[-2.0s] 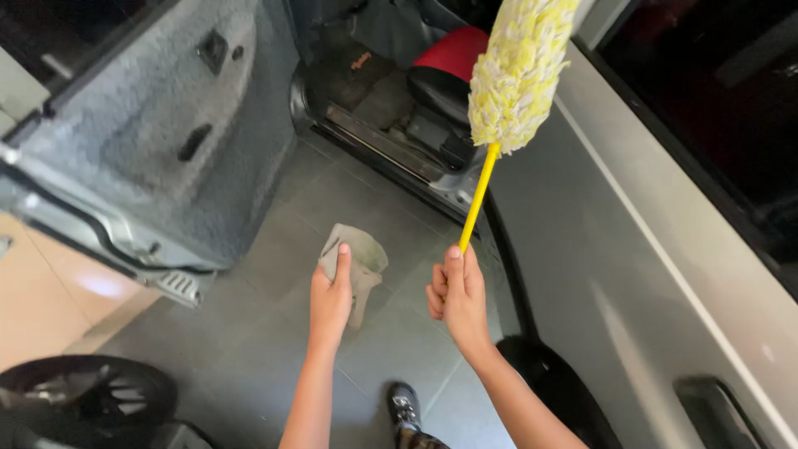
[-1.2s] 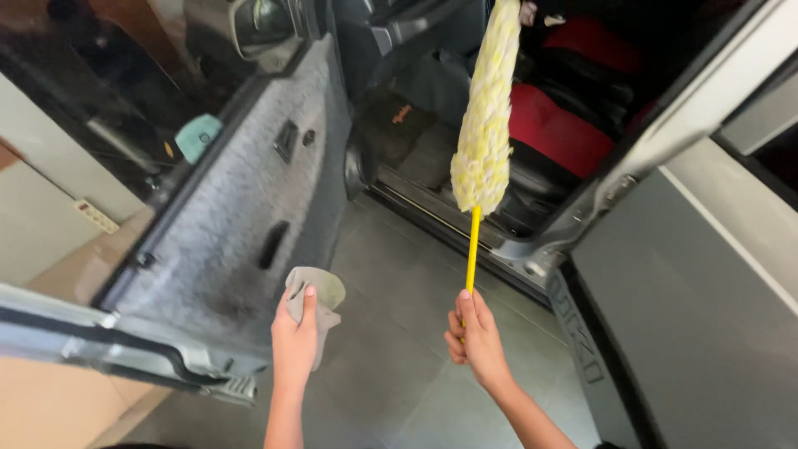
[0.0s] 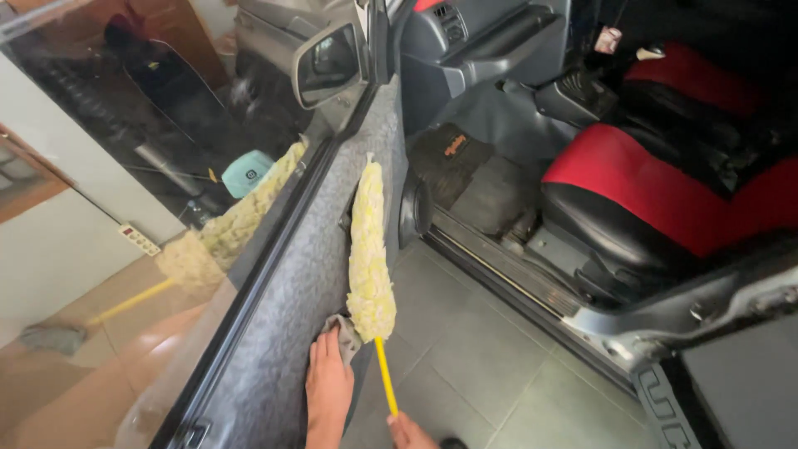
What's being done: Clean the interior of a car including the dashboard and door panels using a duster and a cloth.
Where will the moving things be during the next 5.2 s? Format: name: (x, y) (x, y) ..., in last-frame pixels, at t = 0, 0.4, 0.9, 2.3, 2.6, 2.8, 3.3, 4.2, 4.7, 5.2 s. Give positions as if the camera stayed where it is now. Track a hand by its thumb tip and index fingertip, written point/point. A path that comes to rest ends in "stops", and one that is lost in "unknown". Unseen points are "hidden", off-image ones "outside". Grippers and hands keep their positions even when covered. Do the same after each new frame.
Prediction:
yellow fluffy duster: (370, 281) (381, 192) (384, 175) (368, 279) (391, 228) (359, 281) (373, 247) (372, 290) (363, 300) (376, 250)
gray cloth: (342, 335) (346, 313) (350, 310) (343, 335) (339, 381) (320, 405) (314, 395) (328, 393) (328, 383) (337, 333)
left hand: (341, 362)/(337, 326) (357, 347)/(346, 298) (361, 343)/(349, 297) (333, 329)/(331, 307) (319, 383)/(318, 368) (300, 402)/(301, 380) (295, 392)/(292, 367) (312, 383)/(311, 361) (310, 364)/(311, 358) (320, 322)/(320, 306)
right hand: (391, 411)/(389, 413) (421, 305)/(428, 323) (412, 284)/(415, 294) (373, 418)/(371, 424) (382, 354)/(381, 370) (348, 448)/(345, 431) (363, 373)/(357, 385) (389, 435)/(389, 439) (379, 445)/(379, 441) (380, 394)/(379, 405)

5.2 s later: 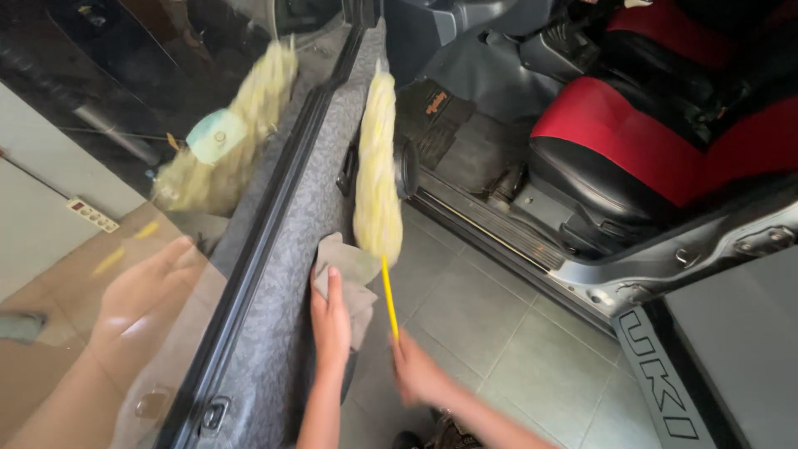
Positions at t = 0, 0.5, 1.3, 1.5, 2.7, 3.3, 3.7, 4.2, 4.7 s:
yellow fluffy duster: (377, 200) (390, 188) (385, 206) (381, 216) (391, 144) (429, 119) (400, 75) (400, 59) (409, 71)
gray cloth: (349, 282) (347, 278) (348, 289) (344, 291) (370, 182) (378, 137) (358, 63) (364, 58) (368, 68)
left hand: (333, 272)/(329, 257) (351, 324)/(342, 278) (358, 336)/(345, 290) (356, 338)/(341, 289) (376, 226)/(370, 178) (368, 157)/(363, 118) (349, 78)/(355, 54) (363, 85)/(364, 59) (368, 91)/(367, 66)
right hand: (390, 339)/(388, 350) (409, 329)/(411, 344) (411, 348)/(412, 361) (415, 357)/(416, 371) (460, 256)/(460, 259) (497, 220)/(499, 232) (441, 188)/(445, 202) (432, 172)/(437, 190) (441, 175)/(447, 193)

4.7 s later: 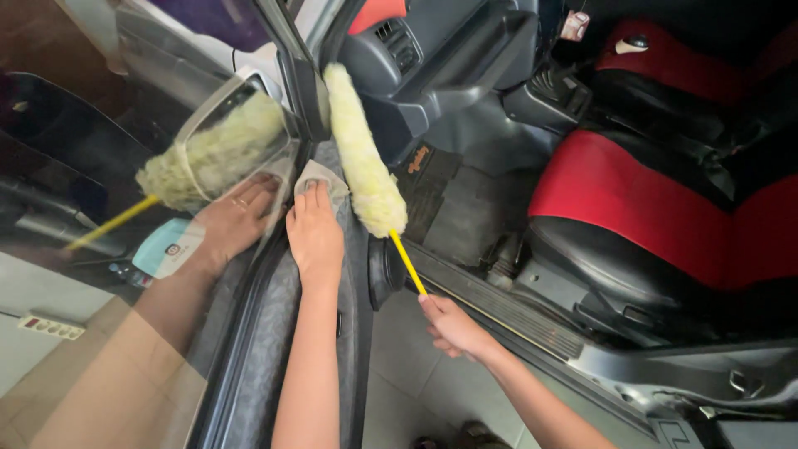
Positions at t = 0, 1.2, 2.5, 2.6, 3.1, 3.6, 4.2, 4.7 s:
yellow fluffy duster: (370, 178) (399, 219) (398, 212) (392, 198) (374, 192) (364, 191) (367, 197) (357, 156)
gray cloth: (320, 185) (315, 199) (312, 173) (315, 177) (310, 186) (310, 198) (318, 173) (313, 176)
left hand: (324, 211)/(320, 183) (342, 224)/(309, 200) (331, 200)/(309, 177) (331, 204)/(310, 180) (325, 215)/(306, 188) (333, 229)/(311, 198) (334, 192)/(322, 170) (330, 194)/(317, 172)
right hand: (422, 297)/(432, 318) (462, 284)/(463, 295) (420, 255)/(436, 264) (410, 237)/(425, 243) (398, 277)/(406, 291) (402, 293)/(409, 314) (411, 302)/(418, 321) (418, 281)/(423, 302)

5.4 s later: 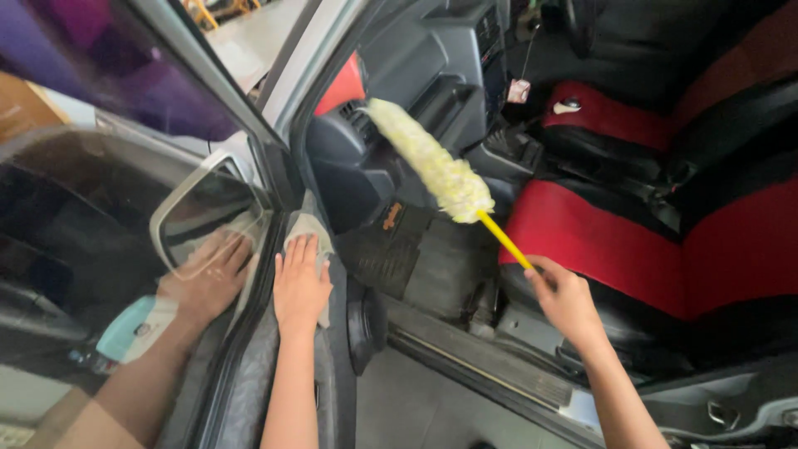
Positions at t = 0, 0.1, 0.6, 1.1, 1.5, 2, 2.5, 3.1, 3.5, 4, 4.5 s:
yellow fluffy duster: (454, 185) (477, 178) (469, 142) (475, 107) (460, 113) (443, 119) (404, 110) (450, 80) (450, 98) (411, 116) (404, 52)
gray cloth: (309, 238) (310, 241) (306, 244) (329, 224) (392, 150) (414, 152) (389, 165) (421, 125) (417, 125) (393, 147) (400, 138)
left hand: (326, 266)/(311, 236) (324, 265)/(310, 236) (316, 272)/(305, 243) (344, 234)/(324, 213) (409, 158)/(383, 136) (426, 149)/(422, 147) (403, 162)/(389, 146) (427, 143)/(417, 119) (430, 141)/(423, 119) (402, 152)/(389, 143) (407, 156)/(392, 132)
right hand: (526, 275)/(527, 263) (534, 266)/(536, 252) (522, 220)/(521, 210) (524, 177)/(520, 170) (537, 178)/(531, 171) (525, 192)/(520, 183) (468, 183)/(465, 174) (478, 150)/(479, 147) (496, 173)/(498, 166) (478, 185)/(477, 173) (491, 58)/(484, 57)

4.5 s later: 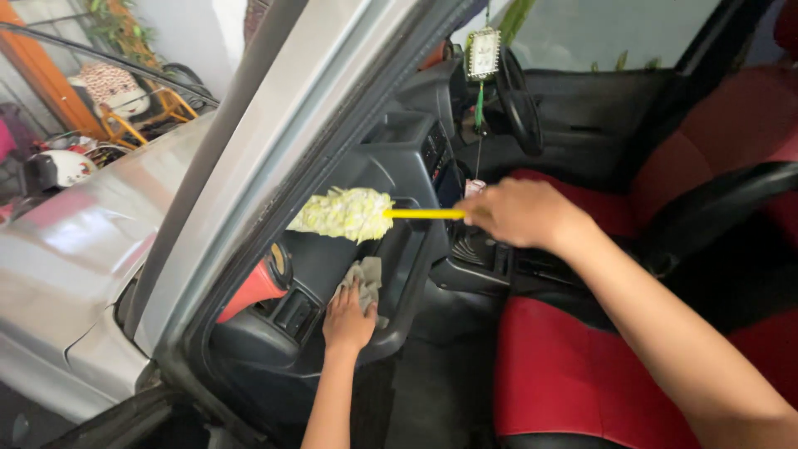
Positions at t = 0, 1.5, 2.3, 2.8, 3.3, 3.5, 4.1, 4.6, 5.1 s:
yellow fluffy duster: (358, 215) (377, 182) (417, 136) (385, 162) (389, 185) (407, 157) (398, 192) (434, 141) (441, 142)
gray cloth: (364, 282) (365, 292) (347, 299) (361, 284) (353, 293) (349, 285) (347, 311) (362, 281) (367, 256)
left hand: (375, 305)/(354, 275) (373, 310)/(353, 285) (358, 318)/(338, 297) (370, 306)/(353, 276) (359, 309)/(347, 280) (357, 302)/(341, 273) (361, 329)/(344, 305) (367, 300)/(352, 273) (376, 269)/(361, 245)
right hand: (470, 219)/(459, 212) (470, 210)/(455, 198) (493, 165)/(486, 161) (464, 188)/(456, 179) (478, 245)/(471, 230) (479, 216)/(476, 209) (477, 257)/(471, 247) (485, 194)/(484, 188) (499, 206)/(497, 197)

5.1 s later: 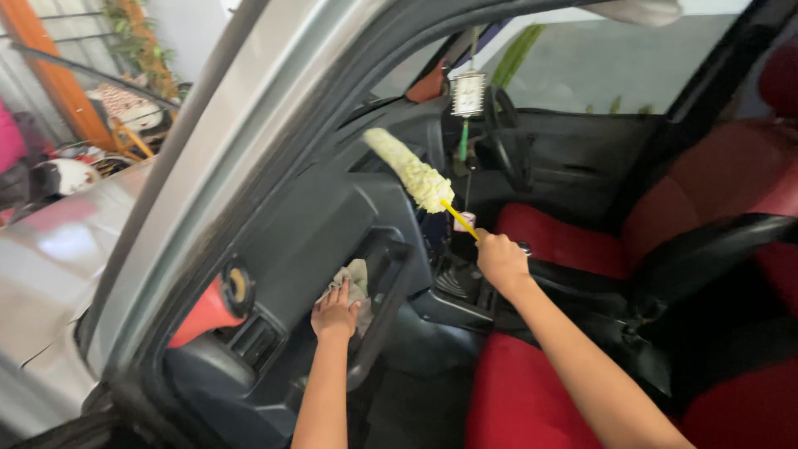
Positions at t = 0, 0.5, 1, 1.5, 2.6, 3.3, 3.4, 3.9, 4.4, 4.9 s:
yellow fluffy duster: (423, 182) (406, 202) (359, 224) (352, 205) (430, 184) (419, 226) (396, 228) (385, 275) (401, 294) (378, 256)
gray cloth: (352, 288) (351, 293) (320, 352) (342, 313) (364, 276) (341, 311) (341, 309) (344, 313) (347, 313) (337, 306)
left hand: (360, 301)/(346, 277) (356, 321)/(348, 289) (315, 379)/(299, 363) (346, 329)/(336, 303) (363, 298)/(363, 268) (344, 338)/(335, 304) (345, 335)/(337, 302) (345, 330)/(340, 302) stops
right hand: (477, 245)/(476, 236) (482, 266)/(480, 263) (442, 261)/(443, 262) (420, 231)/(417, 228) (465, 252)/(465, 253) (417, 314)/(414, 314) (407, 329)/(406, 331) (414, 403)/(413, 397) (438, 437)/(439, 421) (429, 363)/(433, 358)

